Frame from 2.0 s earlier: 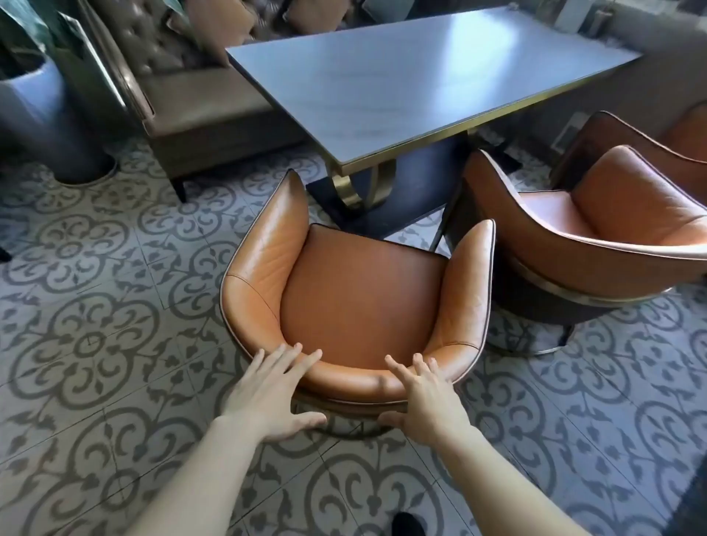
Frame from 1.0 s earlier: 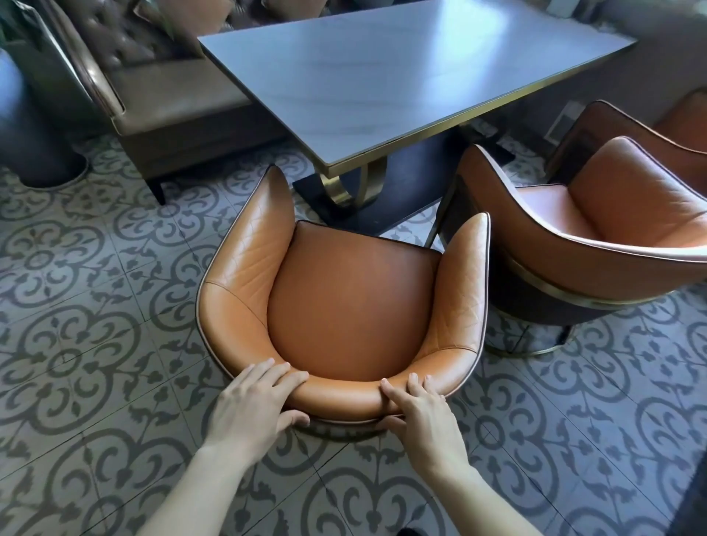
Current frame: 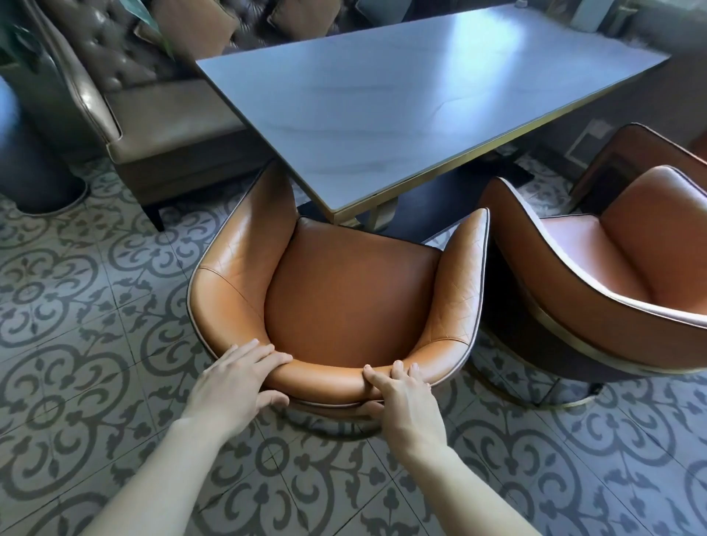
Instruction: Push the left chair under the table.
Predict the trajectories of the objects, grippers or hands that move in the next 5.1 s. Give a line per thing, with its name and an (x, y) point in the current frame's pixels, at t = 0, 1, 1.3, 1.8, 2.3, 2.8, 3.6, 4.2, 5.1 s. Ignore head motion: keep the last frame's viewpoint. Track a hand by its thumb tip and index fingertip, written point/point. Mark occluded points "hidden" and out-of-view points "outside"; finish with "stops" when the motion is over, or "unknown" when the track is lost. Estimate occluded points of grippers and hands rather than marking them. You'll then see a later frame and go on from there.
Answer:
orange leather armchair: (345, 304) (281, 306) stops
orange leather armchair: (602, 276) (602, 276) (602, 276) (602, 276) (602, 276) (602, 276) (602, 276) (609, 283) (585, 263)
left hand: (291, 391)/(291, 348) (299, 365)/(290, 321) (405, 404)/(378, 326) outside outside outside outside outside outside
right hand: (366, 398)/(366, 361) (376, 391)/(406, 339) (462, 406)/(498, 335) outside outside outside outside outside outside

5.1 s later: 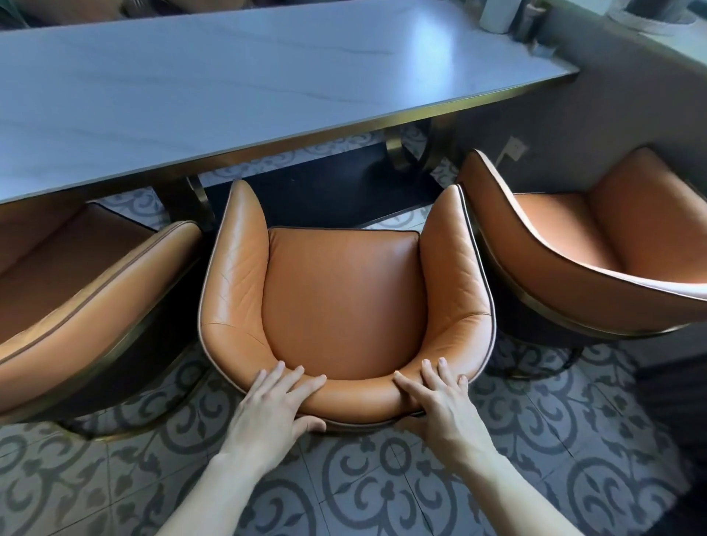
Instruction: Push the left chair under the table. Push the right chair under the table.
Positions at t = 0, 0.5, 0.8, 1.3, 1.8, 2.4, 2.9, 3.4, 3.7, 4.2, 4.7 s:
orange leather armchair: (346, 309) (347, 255) (356, 238) (342, 255) stops
left hand: (326, 414)/(323, 366) (341, 291)/(340, 262) (351, 269)/(349, 240) (351, 295)/(342, 264) (529, 264)/(480, 227) outside outside outside outside outside outside
right hand: (399, 414)/(395, 365) (396, 297)/(393, 265) (407, 276)/(404, 244) (402, 297)/(406, 257) (581, 260)/(568, 220) outside outside outside outside outside outside

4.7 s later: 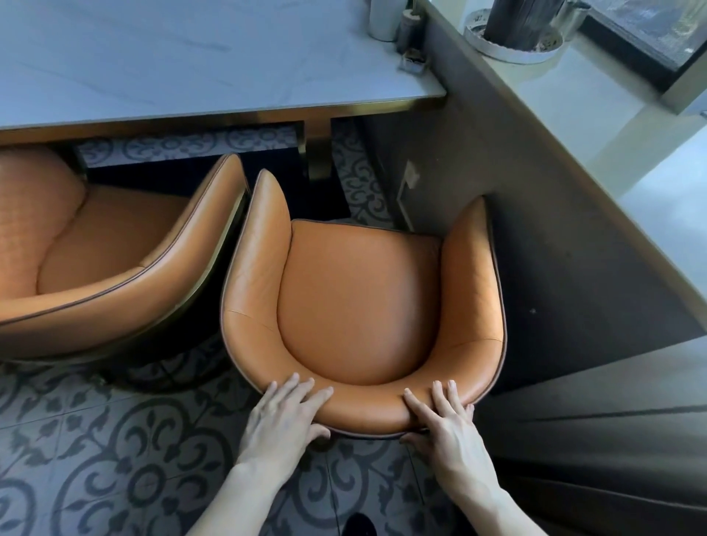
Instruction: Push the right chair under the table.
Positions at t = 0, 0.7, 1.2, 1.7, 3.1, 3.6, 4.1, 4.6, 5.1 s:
orange leather armchair: (360, 309) (364, 275) (369, 257) (367, 230) (366, 224) (365, 224) (360, 212) (360, 214) (367, 217)
left hand: (333, 419)/(335, 372) (360, 389)/(354, 346) unknown
right hand: (404, 426)/(407, 381) (424, 363)/(423, 324) (452, 308)/(444, 275) (443, 266)/(435, 239) (440, 261)/(434, 237) (440, 257)/(433, 233) (425, 247)/(419, 222) (431, 250)/(422, 226) (443, 249)/(433, 225)

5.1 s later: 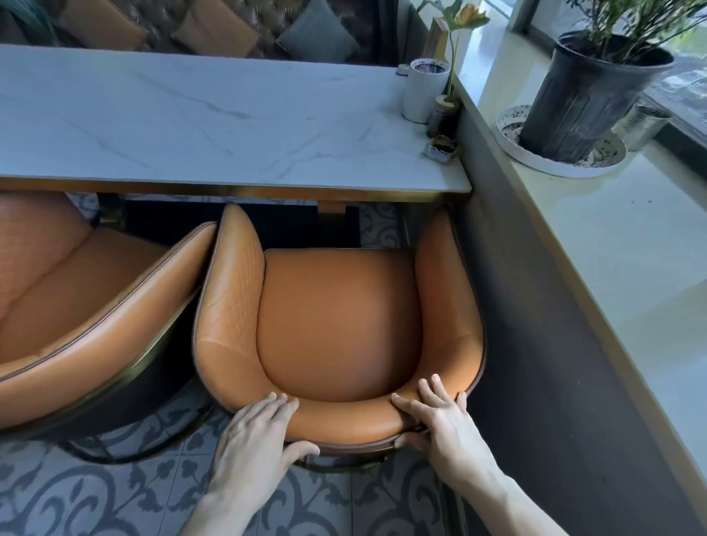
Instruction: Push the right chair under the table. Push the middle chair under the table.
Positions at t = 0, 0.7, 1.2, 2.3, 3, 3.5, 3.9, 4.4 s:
orange leather armchair: (338, 329) (336, 301) (334, 293) stops
left hand: (324, 444)/(294, 418) (317, 375)/(298, 329) (315, 358)/(297, 316) (381, 410)/(345, 362) outside/(263, 374) outside outside outside
right hand: (396, 430)/(394, 386) (380, 372)/(381, 335) (376, 359)/(378, 325) (462, 445)/(483, 392) outside/(489, 401) outside/(117, 370) outside outside

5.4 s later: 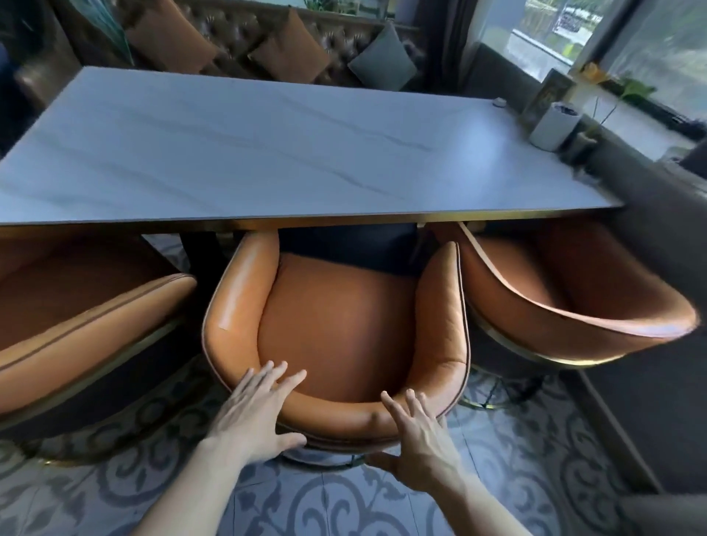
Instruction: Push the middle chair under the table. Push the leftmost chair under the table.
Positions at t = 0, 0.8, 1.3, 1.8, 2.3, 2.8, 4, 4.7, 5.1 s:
orange leather armchair: (337, 337) (330, 344) (320, 350) (325, 329) (329, 314) (327, 314) (332, 287) stops
left hand: (309, 433)/(305, 362) (320, 444)/(308, 398) (324, 463)/(310, 412) (342, 416)/(329, 373) (357, 381)/(338, 344) (365, 375)/(345, 344) (355, 366)/(305, 329) outside outside
right hand: (368, 457)/(385, 388) (382, 447)/(377, 398) (382, 450)/(379, 406) (394, 406)/(390, 366) (405, 372)/(397, 335) (409, 365)/(402, 329) (402, 374)/(403, 321) outside outside

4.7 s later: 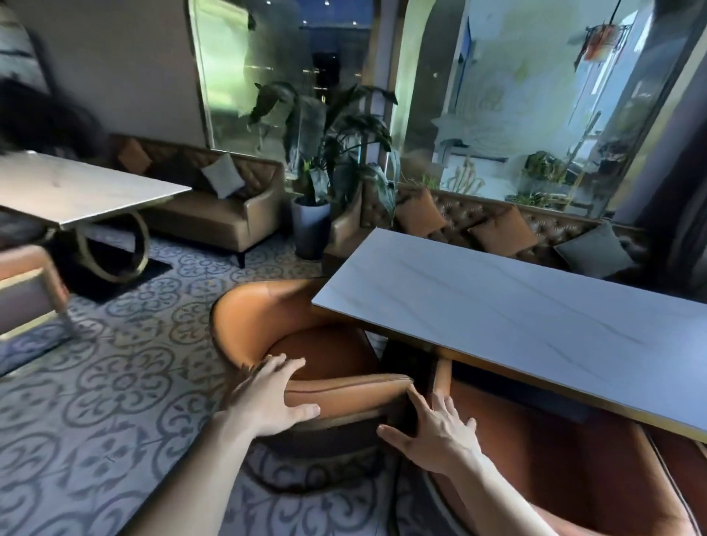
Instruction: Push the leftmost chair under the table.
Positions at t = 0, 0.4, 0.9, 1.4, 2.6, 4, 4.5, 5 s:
orange leather armchair: (315, 359) (315, 359) (315, 359) (315, 359) (295, 359) (293, 404) (292, 407) (289, 426)
left hand: (325, 409)/(309, 356) (226, 367)/(219, 319) (194, 299)/(194, 266) (210, 286)/(229, 264) (207, 319)/(227, 310) (188, 409)/(220, 391) (193, 421)/(216, 401) (199, 459)/(226, 433)
right hand: (385, 428)/(415, 383) (273, 376)/(310, 337) (235, 309)/(266, 292) (233, 298)/(265, 293) (210, 338)/(229, 334) (223, 450)/(249, 415) (232, 460)/(251, 425) (257, 492)/(270, 454)

